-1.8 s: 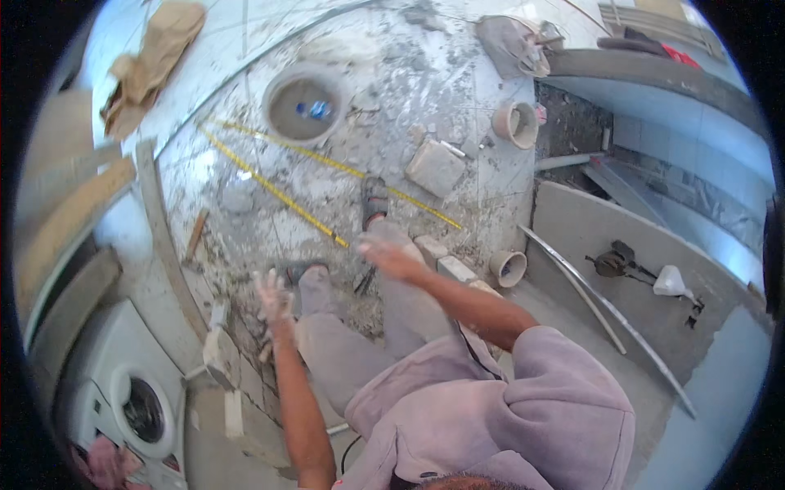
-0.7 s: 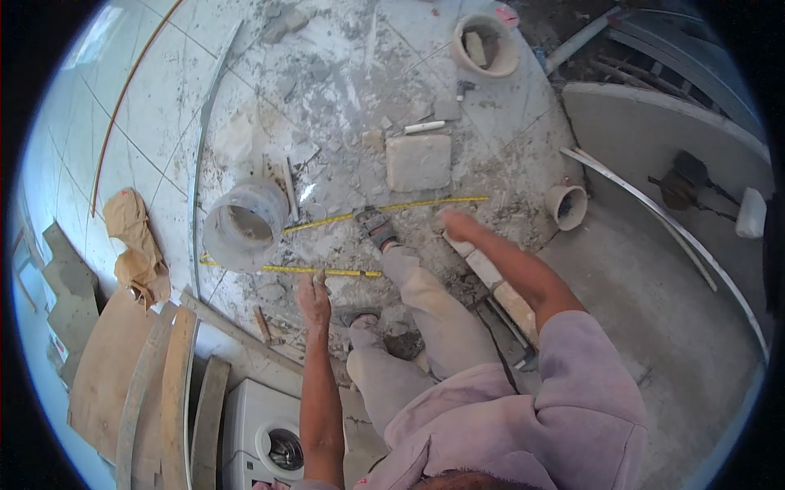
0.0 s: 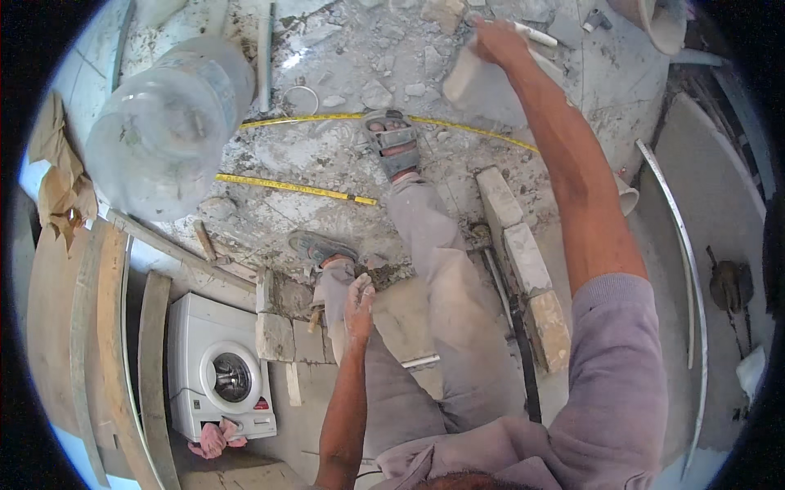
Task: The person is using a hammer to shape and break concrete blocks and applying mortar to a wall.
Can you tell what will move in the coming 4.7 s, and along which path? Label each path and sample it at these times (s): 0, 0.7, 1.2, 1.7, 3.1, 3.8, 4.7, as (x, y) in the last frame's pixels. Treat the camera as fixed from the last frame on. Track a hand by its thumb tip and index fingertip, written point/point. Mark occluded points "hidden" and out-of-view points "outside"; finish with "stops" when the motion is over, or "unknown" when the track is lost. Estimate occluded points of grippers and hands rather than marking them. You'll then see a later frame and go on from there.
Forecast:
pale concrete block: (497, 83) (527, 139) (410, 313) (310, 306) (277, 274) (284, 233) (272, 268)
left hand: (370, 286)/(365, 273) (358, 286)/(357, 273) (318, 278)/(335, 255) (270, 326)/(282, 303) (288, 310)/(292, 294) (295, 269)/(311, 251) (300, 303)/(316, 275)
right hand: (477, 40)/(480, 12) (534, 133)/(524, 117) (462, 369)/(420, 365) (331, 369)/(300, 320) (234, 283)/(243, 265) (269, 252)/(256, 224) (259, 302)/(236, 274)

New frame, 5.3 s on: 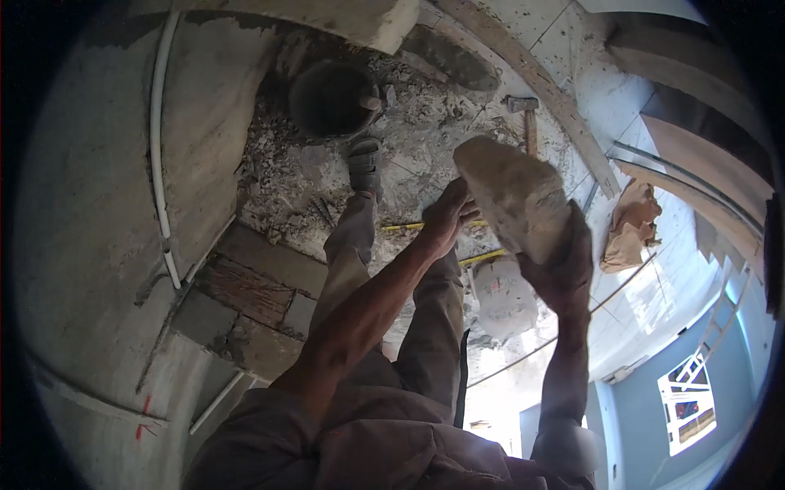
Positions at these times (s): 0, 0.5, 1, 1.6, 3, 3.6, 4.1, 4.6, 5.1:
pale concrete block: (515, 196) (511, 89) (493, 75) (477, 83) (536, 66) (521, 188) (437, 233) (463, 172) (504, 146)
wooden-handled hatchet hammer: (530, 125) (530, 125) (530, 125) (530, 125) (530, 125) (530, 125) (530, 125) (530, 125) (546, 170)
left hand: (466, 182)/(474, 173) (464, 101)/(468, 84) (455, 92)/(453, 79) (483, 142)/(490, 133) (507, 106)/(508, 89) (460, 218)/(457, 199) (401, 239)/(391, 222) (444, 189)/(446, 164) (483, 154)/(496, 138)
right hand: (529, 248)/(576, 199) (546, 138)/(571, 41) (528, 102)/(535, 7) (518, 102)/(527, 9) (544, 23)/outside (591, 211)/(584, 176) (477, 245)/(459, 233) (474, 210)/(478, 203) (526, 149)/(535, 148)

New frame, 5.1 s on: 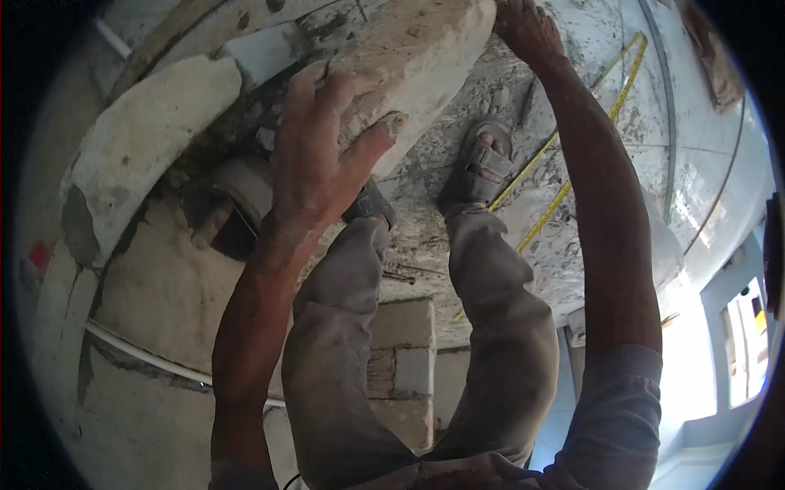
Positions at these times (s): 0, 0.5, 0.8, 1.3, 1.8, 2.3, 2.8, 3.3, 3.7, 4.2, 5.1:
pale concrete block: (405, 67) (526, 11) (612, 29) (581, 29) (577, 30) (575, 29) (575, 27) (575, 27) (576, 29) (564, 21) (579, 37)
wooden-handled hatchet hammer: (561, 25) (633, 82) (707, 160) (599, 105) (599, 111) (599, 132) (605, 114) (601, 83) (603, 76) (621, 128) (595, 127)
left hand: (386, 125)/(368, 78) (499, 43)/outside (579, 40)/(600, 12) (518, 59)/(549, 32) (515, 58)/(538, 30) (518, 52)/outside (518, 52)/outside (519, 47)/outside (520, 54)/outside (520, 53)/outside (571, 94)/(538, 35)
right hand: (502, 13)/(514, 1) (619, 115)/(620, 117) (651, 166)/(666, 159) (580, 170)/(615, 138) (578, 178)/(612, 143) (580, 195)/(612, 160) (583, 177)/(624, 150) (582, 157)/(614, 121) (582, 158)/(614, 119) (579, 187)/(621, 163) (563, 160)/(569, 146)

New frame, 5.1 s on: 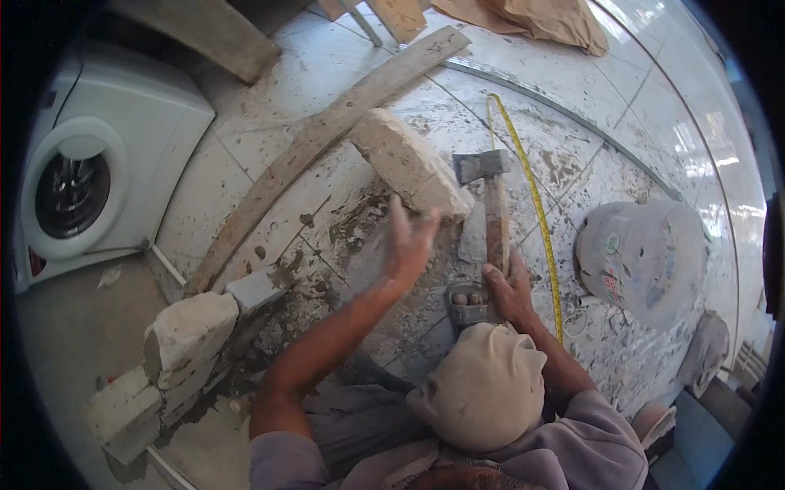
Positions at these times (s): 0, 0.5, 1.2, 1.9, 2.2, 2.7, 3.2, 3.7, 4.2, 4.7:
pale concrete block: (411, 165) (426, 168) (392, 177) (393, 164) (388, 167) (392, 164) (394, 166) (394, 167) (385, 170) (394, 160)
wooden-handled hatchet hammer: (494, 211) (501, 203) (470, 171) (475, 147) (464, 128) (490, 124) (440, 161) (429, 170) (451, 175) (502, 158)
left hand: (435, 210)/(395, 190) (391, 167)/(416, 134) (389, 212)/(356, 166) (389, 195)/(358, 155) (393, 192)/(356, 154) stops
right hand: (491, 262)/(498, 245) (496, 259)/(502, 241) (489, 262)/(497, 207) (472, 240)/(487, 195) (469, 239)/(495, 186) (469, 233)/(491, 184) (467, 232)/(480, 189) (463, 229)/(471, 194) (473, 251)/(487, 216) (470, 244)/(488, 210)

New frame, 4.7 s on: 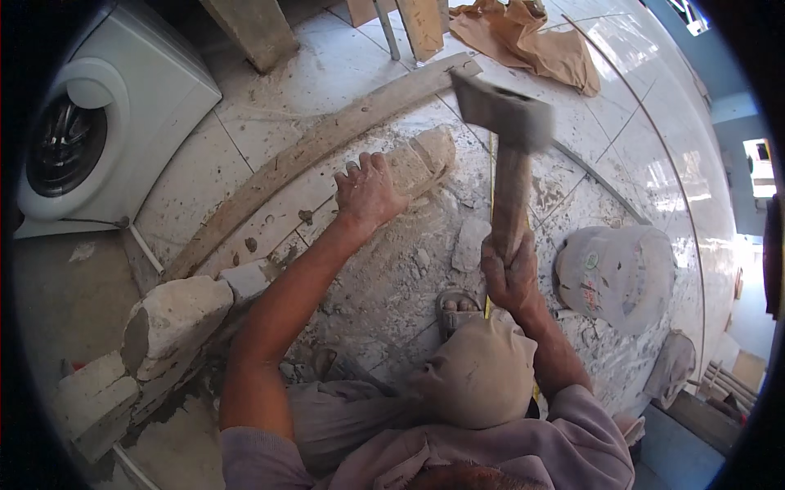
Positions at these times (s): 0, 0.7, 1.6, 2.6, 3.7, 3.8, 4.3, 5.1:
pale concrete block: (407, 169) (399, 177) (400, 221) (403, 223) (403, 231) (398, 225) (401, 223) (398, 229)
wooden-handled hatchet hammer: (512, 178) (453, 188) (454, 193) (481, 190) (434, 221) (454, 202) (472, 206) (475, 216)
left hand: (408, 196)/(372, 157) (400, 199)/(373, 152) (364, 240)/(351, 196) stops
right hand: (478, 248)/(494, 221) (470, 248)/(478, 225) (457, 249)/(465, 216) (461, 243)/(468, 212) (466, 264)/(468, 239) (469, 261)/(476, 228) (470, 259)/(480, 228) (483, 271)/(492, 243)

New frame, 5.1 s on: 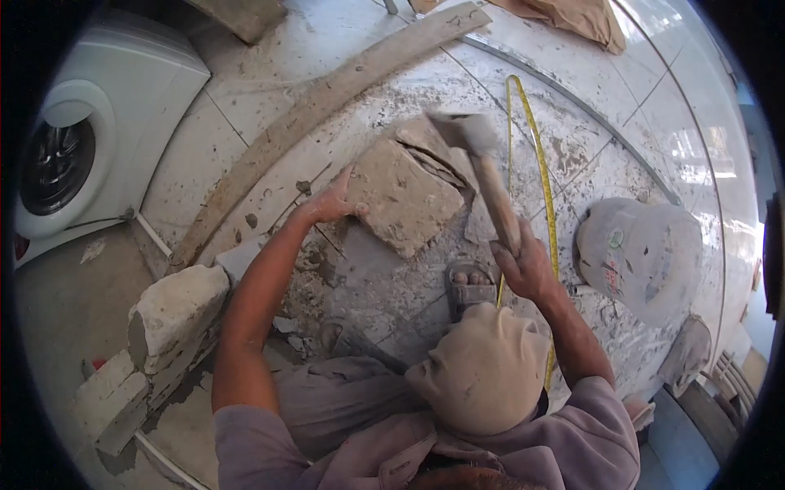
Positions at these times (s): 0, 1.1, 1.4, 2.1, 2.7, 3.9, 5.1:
pale concrete block: (405, 194) (413, 194) (401, 198) (403, 201) (394, 171) (396, 168) (390, 165)
wooden-handled hatchet hammer: (487, 181) (487, 220) (529, 220) (481, 223) (506, 202) (472, 204) (588, 209)
left hand: (369, 210)/(352, 159) (374, 205)/(361, 161) (368, 204)/(353, 160) (371, 185)/(355, 165) (373, 206)/(359, 148) (382, 199)/(361, 144) (378, 196)/(352, 140)
right hand: (495, 245)/(506, 213) (503, 268)/(508, 245) (512, 273)/(522, 240) (497, 264)/(503, 243) (501, 253)/(509, 226) (484, 261)/(489, 240) (516, 253)/(520, 234)

